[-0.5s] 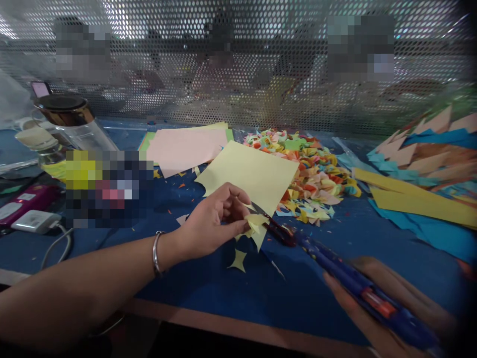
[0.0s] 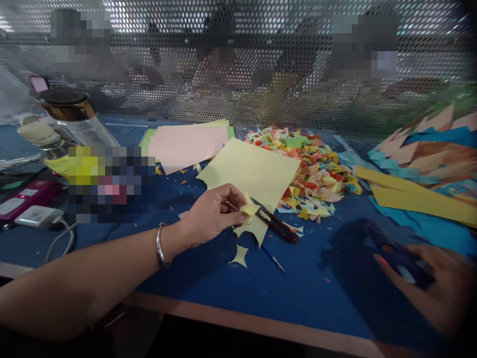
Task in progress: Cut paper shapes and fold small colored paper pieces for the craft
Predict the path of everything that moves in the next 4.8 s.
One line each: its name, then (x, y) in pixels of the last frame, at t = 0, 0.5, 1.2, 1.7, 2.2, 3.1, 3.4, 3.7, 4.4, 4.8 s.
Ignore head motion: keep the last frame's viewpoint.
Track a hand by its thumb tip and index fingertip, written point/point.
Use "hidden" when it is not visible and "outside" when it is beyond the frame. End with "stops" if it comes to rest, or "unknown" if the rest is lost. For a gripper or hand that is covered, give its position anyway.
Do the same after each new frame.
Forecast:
blue hot glue gun: (369, 279) (374, 268) stops
left hand: (252, 220)/(242, 206) (252, 225)/(242, 211) (255, 226)/(248, 210) (254, 226)/(248, 207) (255, 228)/(250, 204) (254, 211)/(246, 200) (258, 204)/(245, 204) (259, 205)/(247, 203) (264, 218)/(252, 201) (264, 219)/(250, 202)

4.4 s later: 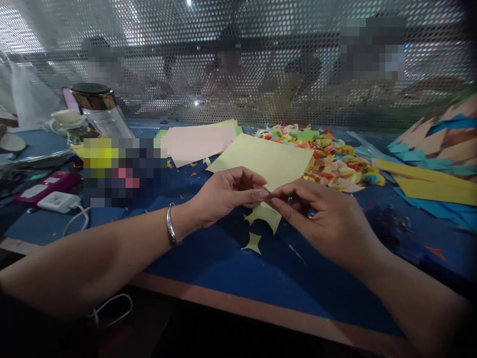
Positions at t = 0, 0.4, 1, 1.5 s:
right hand: (273, 199)/(272, 204) (271, 202)/(271, 208) (274, 203)/(275, 213) (277, 201)/(279, 212)

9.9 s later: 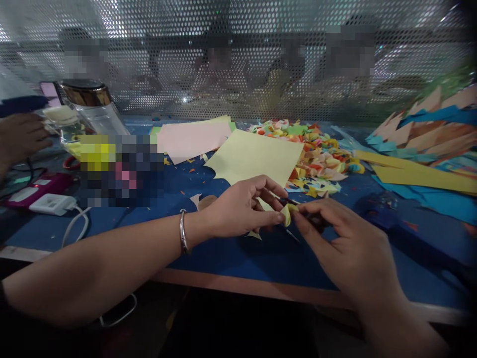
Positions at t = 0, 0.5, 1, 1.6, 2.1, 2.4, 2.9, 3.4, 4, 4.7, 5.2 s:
small folded yellow paper piece: (288, 213) (285, 207) (279, 213) (267, 220) (268, 225) (268, 227) (268, 226) (275, 235) stops
pale yellow sheet with scalloped edge: (256, 159) (256, 159) (256, 159) (256, 159) (256, 159) (256, 159) (256, 159) (256, 159) (258, 158) (245, 129) (236, 109)
dark red thread snips: (307, 214) (307, 214) (307, 214) (307, 214) (307, 214) (307, 214) (307, 214) (307, 214) (282, 200) (290, 207) (298, 211)
smaller brown cardboard disc: hidden hidden hidden (247, 193) (249, 174) (250, 187) (238, 207) (234, 207) stops
left hand: (291, 221)/(286, 201) (284, 213)/(280, 199) (257, 183)/(260, 173) (254, 199)/(251, 194) (246, 169)/(245, 178) (249, 179)/(250, 187) (239, 200)/(242, 210) (227, 166)/(234, 167) (216, 164)/(217, 151) unknown
right hand: (293, 214)/(293, 217) (294, 213)/(292, 219) (285, 218)/(284, 223) (273, 225)/(278, 234) (275, 222)/(278, 230) (275, 224)/(277, 229) (280, 227)/(277, 231) (293, 223)/(289, 222) (285, 205)/(288, 206) (291, 211)/(294, 217) (297, 214)/(302, 224)

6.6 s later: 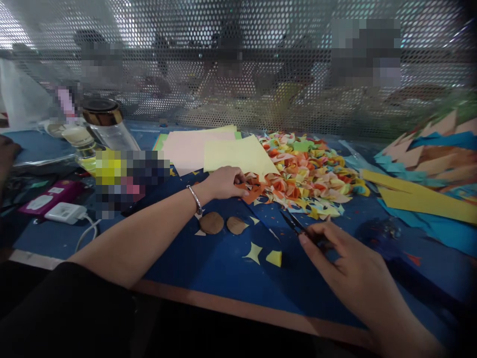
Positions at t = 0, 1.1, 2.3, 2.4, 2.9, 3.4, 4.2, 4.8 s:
dark red thread snips: (304, 231) (314, 172) (293, 187) (289, 187) (287, 195) stops
orange paper scrap: (251, 192) (256, 185) (261, 181) (261, 180) (259, 183) (261, 183) (261, 186) (263, 190)
left hand: (247, 196)/(244, 185) (261, 196)/(248, 174) (274, 186)/(263, 191) (273, 184)/(263, 188) (274, 187)/(265, 189) (280, 187)/(269, 189) (279, 191)/(270, 192) (282, 199)/(270, 198)
right hand: (302, 235)/(305, 241) (285, 182)/(298, 188) (290, 185)/(290, 206) (287, 188)/(290, 208) (281, 195)/(297, 217) (281, 196)/(292, 216) (282, 197)/(296, 219) (279, 198)/(296, 220)

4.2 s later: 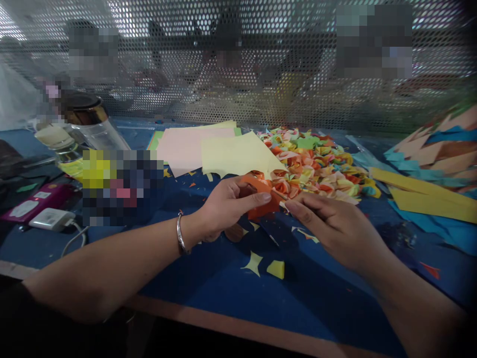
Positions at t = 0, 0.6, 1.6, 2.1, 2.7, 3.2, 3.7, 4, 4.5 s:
orange paper scrap: (262, 198) (263, 203) (266, 209) (268, 212) (270, 213) (273, 218) (274, 220) stops
left hand: (281, 197)/(271, 197) (285, 206)/(272, 204) (287, 210)/(275, 211) (287, 210)/(276, 208) (284, 206)/(275, 201) (290, 215)/(275, 209) (287, 214)/(276, 212) (284, 203)/(268, 206) (285, 205)/(267, 210)

